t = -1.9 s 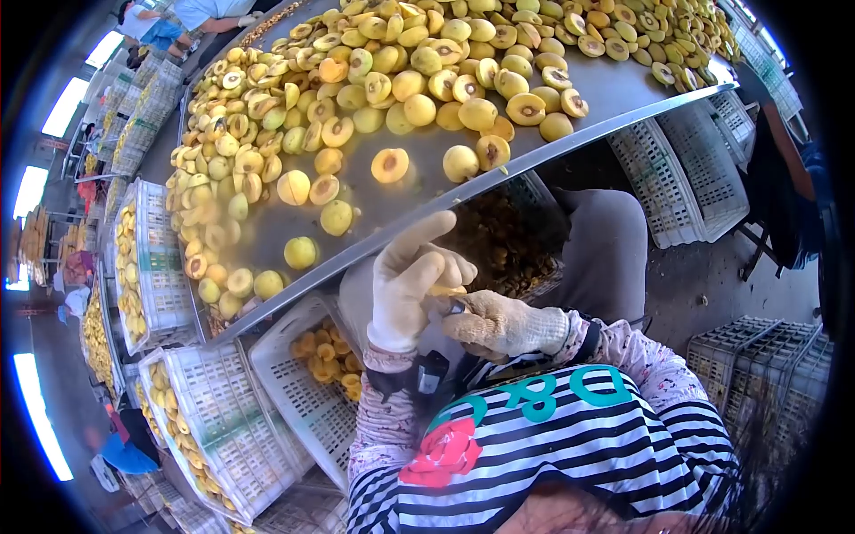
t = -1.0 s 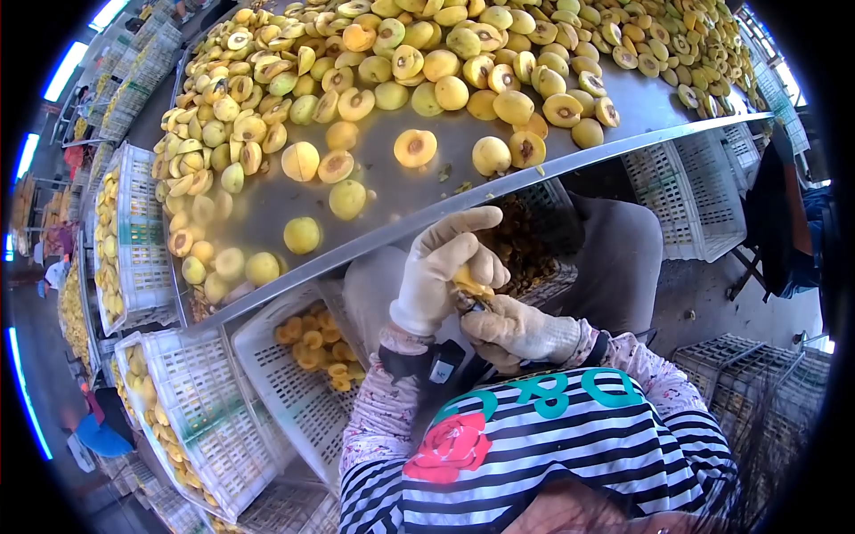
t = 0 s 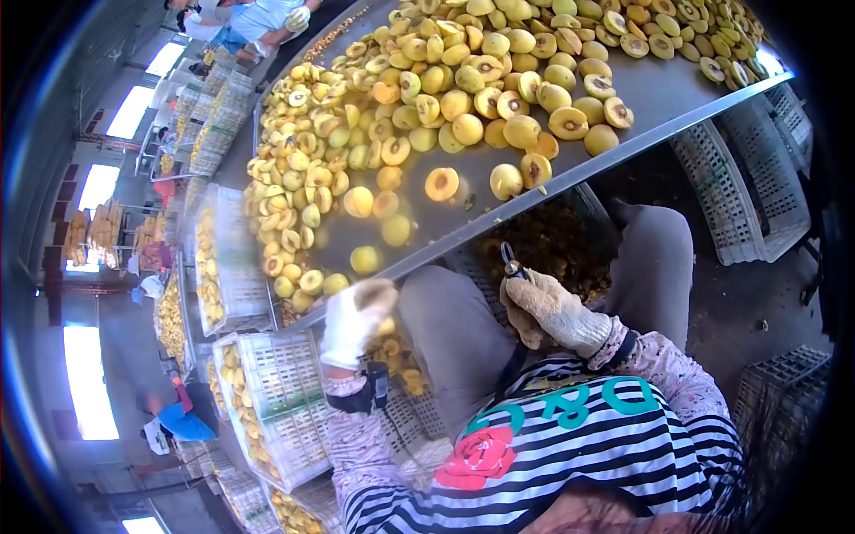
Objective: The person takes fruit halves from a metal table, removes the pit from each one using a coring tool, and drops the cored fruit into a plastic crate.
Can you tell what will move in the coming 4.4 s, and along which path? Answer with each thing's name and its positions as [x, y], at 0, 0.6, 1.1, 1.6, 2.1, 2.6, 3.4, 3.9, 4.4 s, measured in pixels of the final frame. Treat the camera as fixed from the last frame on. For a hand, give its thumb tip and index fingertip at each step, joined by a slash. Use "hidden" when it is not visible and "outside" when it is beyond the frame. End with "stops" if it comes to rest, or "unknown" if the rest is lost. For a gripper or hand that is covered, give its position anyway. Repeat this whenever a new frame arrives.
metal coring tool with dark handle: [510, 262] [484, 295] [481, 267] [479, 292] [480, 290] [487, 295] [484, 309] [477, 303] [488, 269]
yellow-green peach half: [395, 230] [440, 262] [467, 276] [452, 280] [463, 277] [471, 278] [468, 282] [461, 278] hidden
left hand: [376, 278]/[376, 270] [412, 246]/[438, 233] [434, 277]/[457, 264] [412, 269]/[443, 250] [427, 259]/[451, 250] [440, 271]/[467, 255] [460, 257]/[487, 240] [437, 252]/[457, 237] [363, 264]/[351, 254]
right hand: [508, 285]/[512, 305] [485, 310]/[491, 327] [467, 292]/[471, 272] [466, 313]/[476, 308] [466, 307]/[470, 300] [468, 310]/[474, 296] [466, 317]/[484, 336] [493, 291]/[499, 337] [487, 283]/[494, 310]

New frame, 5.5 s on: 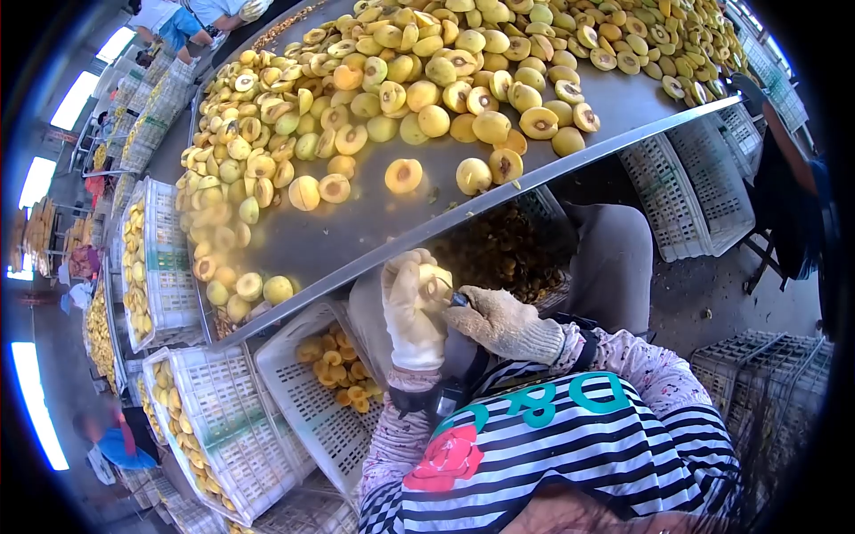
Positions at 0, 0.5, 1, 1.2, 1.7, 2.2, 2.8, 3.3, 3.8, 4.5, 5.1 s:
metal coring tool with dark handle: [457, 298] [455, 294] [461, 293] [462, 297] [461, 310] [453, 321] [469, 278] [466, 266] [460, 298] [459, 309] [488, 248]
yellow-green peach half: [433, 283] [440, 276] [447, 271] [447, 274] [453, 285] [451, 299] hidden hidden hidden hidden hidden
yellow peach half: [334, 188] [334, 188] [334, 188] [334, 188] [334, 188] [334, 188] [334, 188] [361, 229] [434, 283] [449, 288] hidden
left hand: [411, 264]/[415, 260] [404, 256]/[418, 249] [426, 264]/[447, 244] [416, 252]/[450, 238] [426, 246]/[452, 221] [449, 265]/[475, 242] [328, 264]/[327, 253] [360, 219]/[350, 210] [407, 264]/[418, 261] [431, 257]/[455, 254] [341, 280]/[353, 278]
right hand: [448, 313]/[456, 312] [445, 310]/[440, 304] [447, 309]/[444, 313] [451, 313]/[446, 322] [454, 318]/[474, 348] [455, 327]/[473, 356] [467, 293]/[474, 324] [468, 292]/[477, 317] [449, 314]/[456, 314] [459, 312]/[474, 349] [496, 255]/[494, 298]

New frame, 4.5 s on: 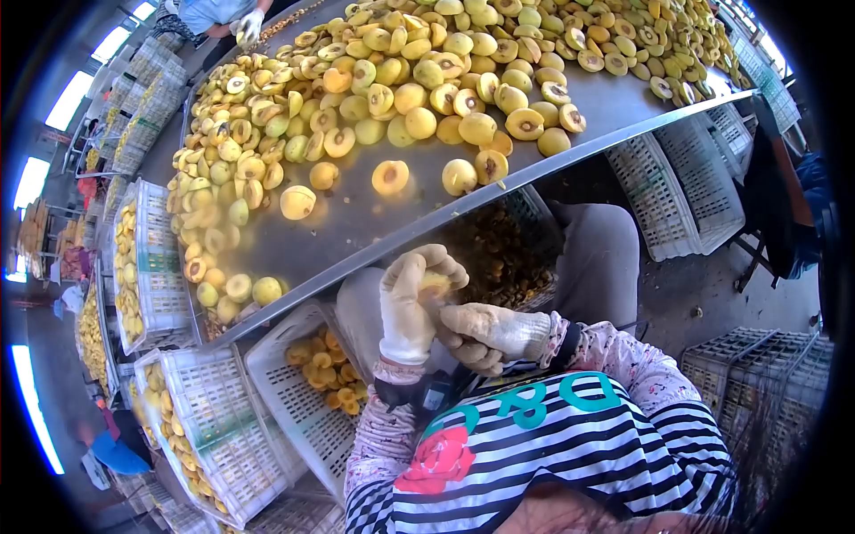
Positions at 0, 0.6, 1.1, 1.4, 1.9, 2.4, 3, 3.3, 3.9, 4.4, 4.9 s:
metal coring tool with dark handle: [444, 307] [473, 247] [464, 263] [458, 259] [423, 315] [373, 338] [366, 320] [351, 280] [345, 199] [461, 231] [463, 245]
yellow cut peach: [298, 202] [298, 202] [298, 197] [428, 276] [426, 336] [384, 354] [377, 341] [380, 313] [357, 211] [376, 220] [376, 220]
yellow peach half: hidden hidden hidden hidden hidden hidden hidden hidden [335, 218] [358, 159] [358, 159]
left hand: [415, 256]/[439, 252] [328, 279]/[339, 277] [310, 199]/[290, 181] [429, 291]/[427, 237] [425, 364]/[402, 317] [382, 378]/[350, 345] [365, 363]/[350, 328] [356, 320]/[339, 286] [274, 258]/[261, 233] [324, 322]/[335, 314] [354, 270]/[351, 267]
right hand: [443, 310]/[459, 346] [480, 253]/[479, 296] [466, 277]/[471, 309] [453, 277]/[447, 274] [413, 357]/[417, 325] [368, 374]/[376, 346] [350, 361]/[362, 348] [339, 312]/[360, 329] [344, 238]/[338, 184] [447, 260]/[455, 265] [451, 278]/[458, 278]

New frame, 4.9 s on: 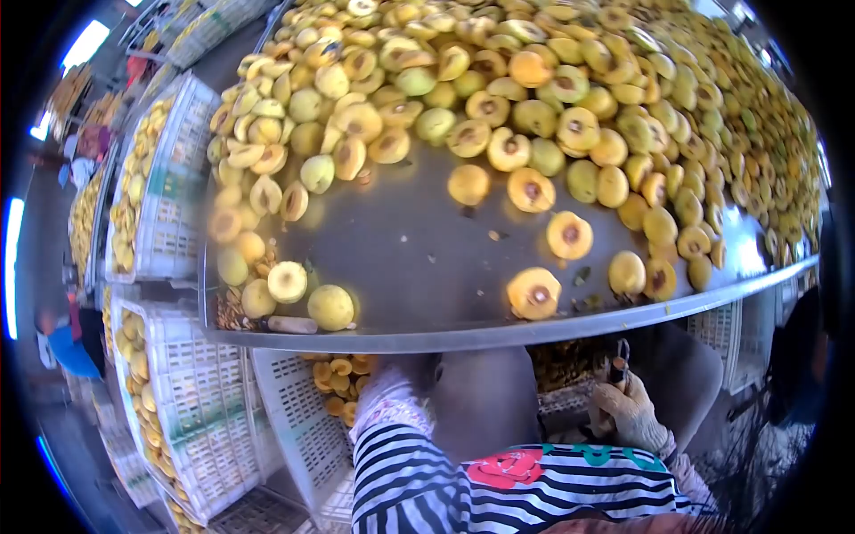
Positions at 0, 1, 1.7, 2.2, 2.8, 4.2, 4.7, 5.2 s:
metal coring tool with dark handle: [619, 364] [594, 360] [607, 431] [639, 433] [670, 394] hidden [596, 429] [700, 415]
greenish peach half: hidden hidden hidden [502, 379] [495, 347] hidden hidden hidden
left hand: [423, 289]/[418, 282] [434, 282]/[428, 274] [412, 342]/[406, 326] [556, 498]/[558, 485] [575, 431]/[571, 411] [426, 444]/[405, 433] [433, 442]/[418, 429] [411, 428]/[405, 419]
right hand: [594, 394]/[598, 395] [575, 389]/[579, 388] [581, 462]/[583, 449] [615, 456]/[607, 461] [648, 408]/[648, 401] [553, 448]/[559, 436] [583, 456]/[581, 442] [675, 432]/[675, 414]

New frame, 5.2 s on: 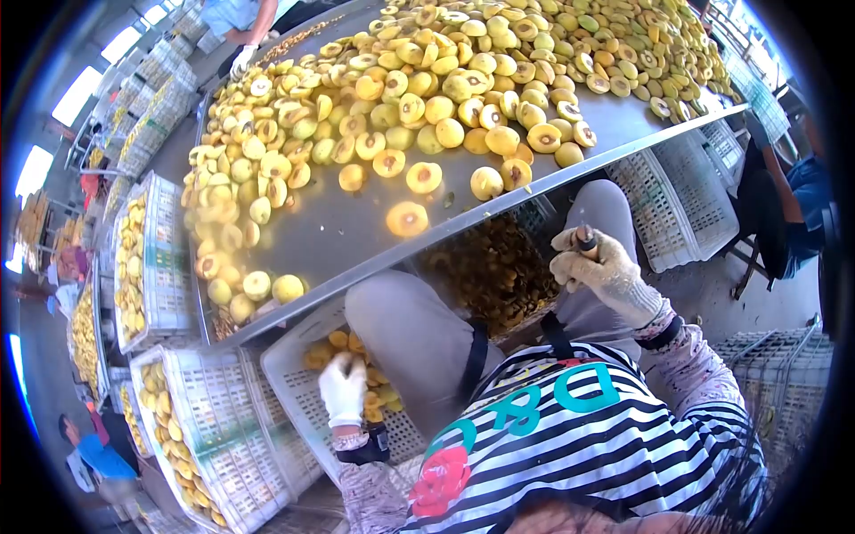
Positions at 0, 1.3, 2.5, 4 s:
metal coring tool with dark handle: [585, 239] [575, 208] [480, 260] [489, 237]
yellow peach half: [423, 178] [423, 178] [464, 242] [436, 325]
left hand: [366, 361]/[363, 359] [490, 188]/[474, 188] [442, 218]/[458, 213] [424, 294]/[440, 285]
right hand: [564, 262]/[559, 251] [558, 223]/[549, 218] [475, 270]/[479, 271] [503, 250]/[494, 272]

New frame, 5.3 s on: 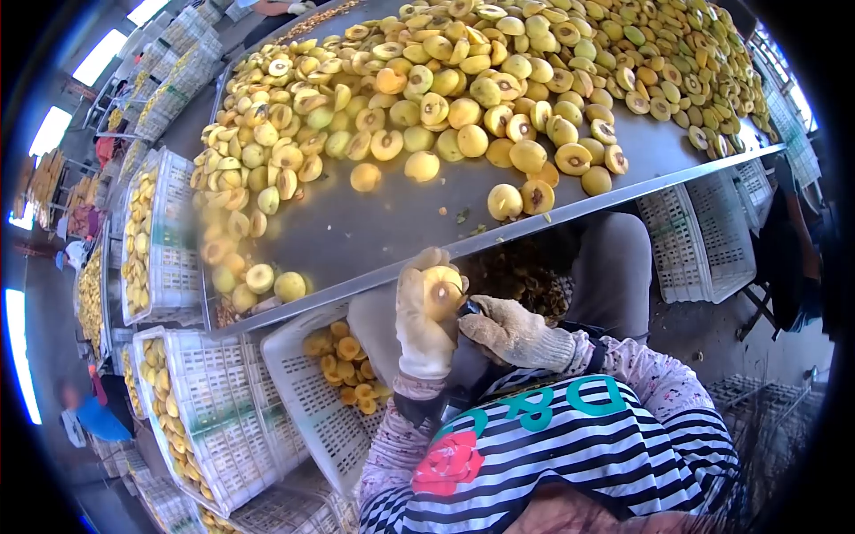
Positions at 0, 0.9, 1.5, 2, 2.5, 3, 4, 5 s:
metal coring tool with dark handle: [466, 306] [492, 305] [461, 304] [489, 280] [520, 264] [484, 286] [463, 302] [477, 302]
yellow cut peach: [442, 290] [490, 277] [453, 283] hidden hidden hidden hidden hidden
orange-yellow peach half: [365, 178] [365, 178] [365, 178] [365, 178] [370, 178] [456, 271] [447, 281] [468, 272]
left hand: [408, 273]/[432, 257] [481, 253]/[494, 239] [438, 255]/[460, 238] [369, 325]/[370, 310] [378, 189]/[372, 167] [423, 243]/[458, 241] [417, 256]/[439, 238] [461, 270]/[445, 228]
right hand: [462, 321]/[462, 321] [485, 317]/[483, 326] [481, 295]/[488, 337] [496, 291]/[504, 326] [522, 283]/[526, 313] [479, 299]/[487, 321] [449, 320]/[442, 313] [469, 320]/[466, 334]

